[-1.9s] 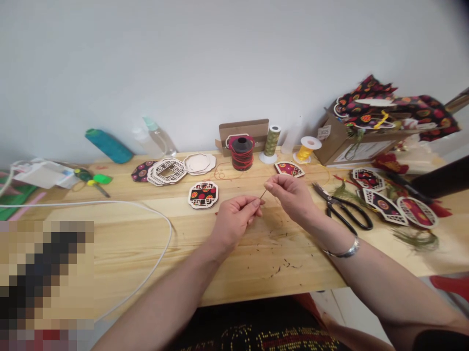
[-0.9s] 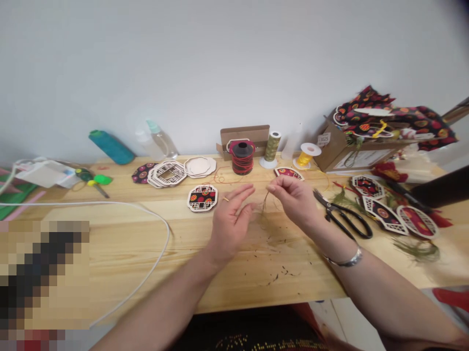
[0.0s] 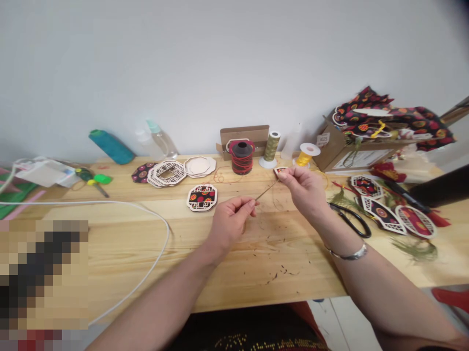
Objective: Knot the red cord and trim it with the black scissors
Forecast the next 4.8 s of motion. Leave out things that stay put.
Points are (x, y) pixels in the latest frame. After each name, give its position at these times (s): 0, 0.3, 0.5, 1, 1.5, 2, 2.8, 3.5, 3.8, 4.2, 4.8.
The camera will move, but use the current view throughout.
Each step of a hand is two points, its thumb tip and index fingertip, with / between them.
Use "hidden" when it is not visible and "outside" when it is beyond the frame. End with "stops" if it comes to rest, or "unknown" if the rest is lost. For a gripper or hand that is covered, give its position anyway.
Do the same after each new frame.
thin red-green cord: (266, 190) (269, 188) (268, 191) (263, 199) (257, 204) (262, 197) (253, 205) (252, 207) (252, 206) (261, 201) (253, 205)
left hand: (256, 202)/(257, 211) (256, 203)/(258, 209) (256, 203)/(258, 211) (257, 205)/(259, 213) (257, 205)/(258, 216) (250, 200)/(252, 200) (259, 201)/(261, 206) (259, 200)/(253, 205) (256, 199)/(251, 207) (260, 203)/(262, 207) (259, 200)/(256, 205)
right hand: (279, 173)/(283, 182) (291, 163)/(295, 173) (300, 158)/(302, 169) (273, 187)/(258, 180) (261, 201)/(258, 206) (275, 184)/(276, 191) (260, 205)/(258, 212) (258, 209)/(256, 215) (257, 208)/(255, 215) (266, 199)/(263, 205) (258, 209)/(255, 214)

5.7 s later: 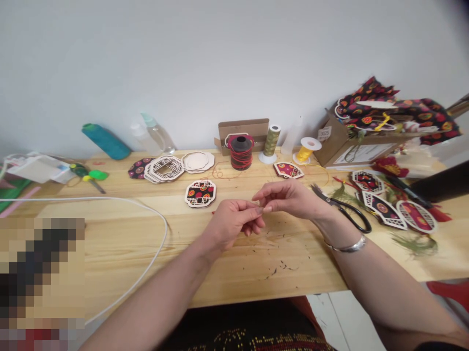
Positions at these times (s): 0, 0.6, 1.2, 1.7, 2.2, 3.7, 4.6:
black scissors: (339, 206) (339, 206) (339, 206) (334, 210) (336, 213) (293, 229) (291, 245)
thin red-green cord: (262, 208) (259, 202) (263, 209) (261, 208) (260, 209) (257, 206) (244, 210)
left hand: (266, 209)/(263, 218) (261, 203)/(264, 206) (259, 200)/(260, 205) (256, 198)/(255, 203) (257, 199)/(258, 202) (260, 202)/(263, 204) (243, 187)/(243, 190)
right hand: (264, 210)/(257, 203) (258, 198)/(262, 203) (268, 181)/(266, 185) (339, 213)/(340, 214) (341, 221)/(339, 212) (285, 232)/(279, 243) (277, 259)/(285, 259)

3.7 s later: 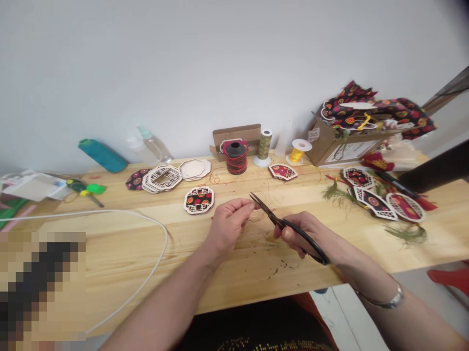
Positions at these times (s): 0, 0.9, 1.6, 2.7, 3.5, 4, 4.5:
black scissors: (287, 226) (288, 243) (329, 206) (328, 202) stops
thin red-green cord: (254, 209) (242, 213) (242, 215) (241, 211) (251, 206) (245, 203) (246, 205)
left hand: (256, 204)/(260, 206) (239, 191)/(240, 194) (243, 194)/(242, 196) (240, 193)/(243, 200) (252, 196)/(252, 203) (245, 194)/(242, 199) (248, 196)/(248, 200)
right hand: (280, 230)/(278, 242) (276, 257)/(284, 258) (329, 210)/(339, 213) (264, 193)/(266, 199) (257, 204)/(257, 209) (251, 198)/(249, 199) (250, 202)/(249, 208)

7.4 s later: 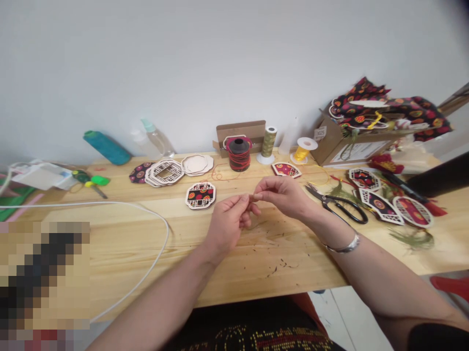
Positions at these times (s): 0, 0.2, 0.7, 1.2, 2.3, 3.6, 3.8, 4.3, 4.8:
thin red-green cord: (251, 198) (251, 197) (254, 198) (252, 199) (266, 194) (243, 210) (242, 216) (245, 223) (250, 233)
left hand: (253, 194)/(260, 201) (253, 194)/(261, 195) (257, 199)/(258, 203) (257, 199)/(258, 205) (259, 199)/(266, 207) (252, 195)/(251, 197) (253, 196)/(252, 198) (257, 200)/(256, 204) (261, 205)/(257, 213)
right hand: (253, 196)/(257, 199) (254, 193)/(258, 198) (255, 190)/(256, 196) (252, 198)/(252, 196) (266, 177)/(267, 184) (234, 251)/(239, 250) (231, 263)/(237, 263) (229, 281)/(234, 279) (260, 203)/(257, 201)

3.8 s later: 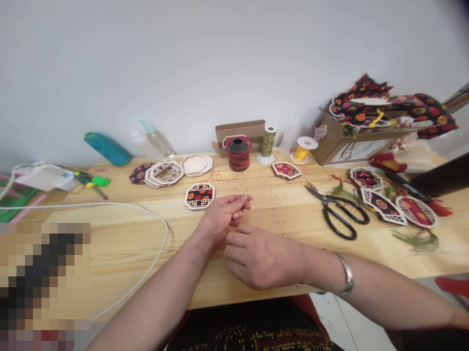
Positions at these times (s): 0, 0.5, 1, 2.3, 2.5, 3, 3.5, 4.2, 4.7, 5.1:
black scissors: (334, 208) (334, 208) (334, 208) (334, 208) (334, 208) (332, 208) (336, 208) (285, 242) (277, 233) (277, 232)
thin red-green cord: (240, 216) (244, 223) (248, 234) (246, 231) (244, 231) (244, 231) (244, 231) (244, 228) stops
left hand: (251, 197)/(251, 198) (256, 200)/(255, 204) (260, 206)/(256, 214) (255, 201)/(256, 204) (254, 201)/(255, 204) (251, 202)/(252, 204) (253, 199)/(251, 202) (250, 197)/(251, 201) (253, 202)/(254, 205) (252, 200)/(254, 204)
right hand: (229, 265)/(235, 264) (227, 282)/(233, 280) (258, 204)/(255, 202) (277, 179)/(278, 179) (322, 195)/(325, 198) (338, 214)/(341, 212) (342, 220)/(346, 215) (280, 237)/(286, 256) (273, 225)/(288, 248) (271, 226)/(294, 244)

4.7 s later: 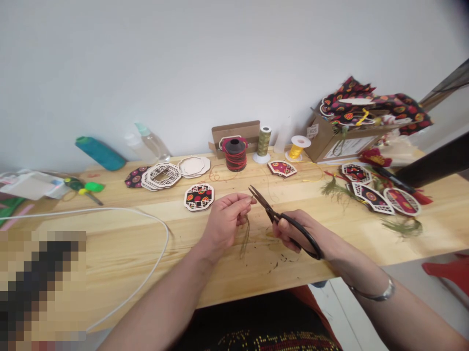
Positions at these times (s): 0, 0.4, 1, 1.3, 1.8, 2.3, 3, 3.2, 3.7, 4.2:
black scissors: (283, 220) (282, 220) (285, 277) (311, 208) (320, 198) stops
thin red-green cord: (247, 224) (247, 225) (241, 220) (239, 221) (240, 224) (241, 221) (244, 217) (242, 217) (242, 215) (242, 212)
left hand: (253, 200)/(254, 202) (252, 198)/(254, 202) (241, 191)/(240, 192) (240, 190)/(241, 192) (245, 191)/(246, 194) (247, 191)/(247, 196) (248, 194)/(248, 197) (247, 193)/(247, 196) (246, 191)/(245, 195) (248, 192)/(247, 198)
right hand: (274, 219)/(288, 241) (271, 221)/(294, 237) (287, 317)/(302, 286) (307, 215)/(315, 218) (302, 197)/(300, 197) (256, 208)/(255, 213) (252, 197)/(254, 204) (250, 204)/(252, 209) (248, 208)/(250, 212) (249, 191)/(249, 190)

